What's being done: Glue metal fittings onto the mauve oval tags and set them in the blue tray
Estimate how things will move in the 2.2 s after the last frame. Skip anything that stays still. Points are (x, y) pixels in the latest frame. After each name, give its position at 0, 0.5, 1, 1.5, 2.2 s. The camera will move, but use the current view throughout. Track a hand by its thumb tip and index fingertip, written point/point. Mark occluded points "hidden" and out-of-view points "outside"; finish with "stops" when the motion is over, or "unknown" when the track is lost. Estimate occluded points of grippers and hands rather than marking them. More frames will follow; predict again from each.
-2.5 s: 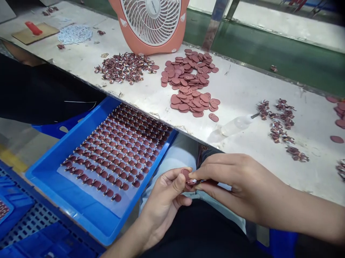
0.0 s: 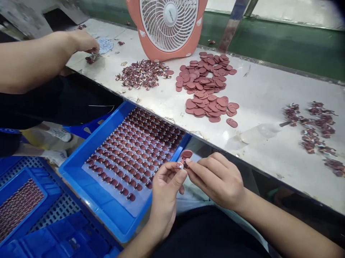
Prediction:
mauve oval tag with metal fitting: (185, 158) (139, 174) (141, 195) (142, 194) hidden
left hand: (185, 170)/(179, 167) (139, 176)/(138, 176) (140, 195)/(142, 193) (141, 194)/(142, 193) (243, 148)/(240, 128)
right hand: (190, 170)/(186, 163) (185, 185)/(180, 181) (201, 181)/(196, 177) (209, 176)/(204, 172) (252, 136)/(257, 130)

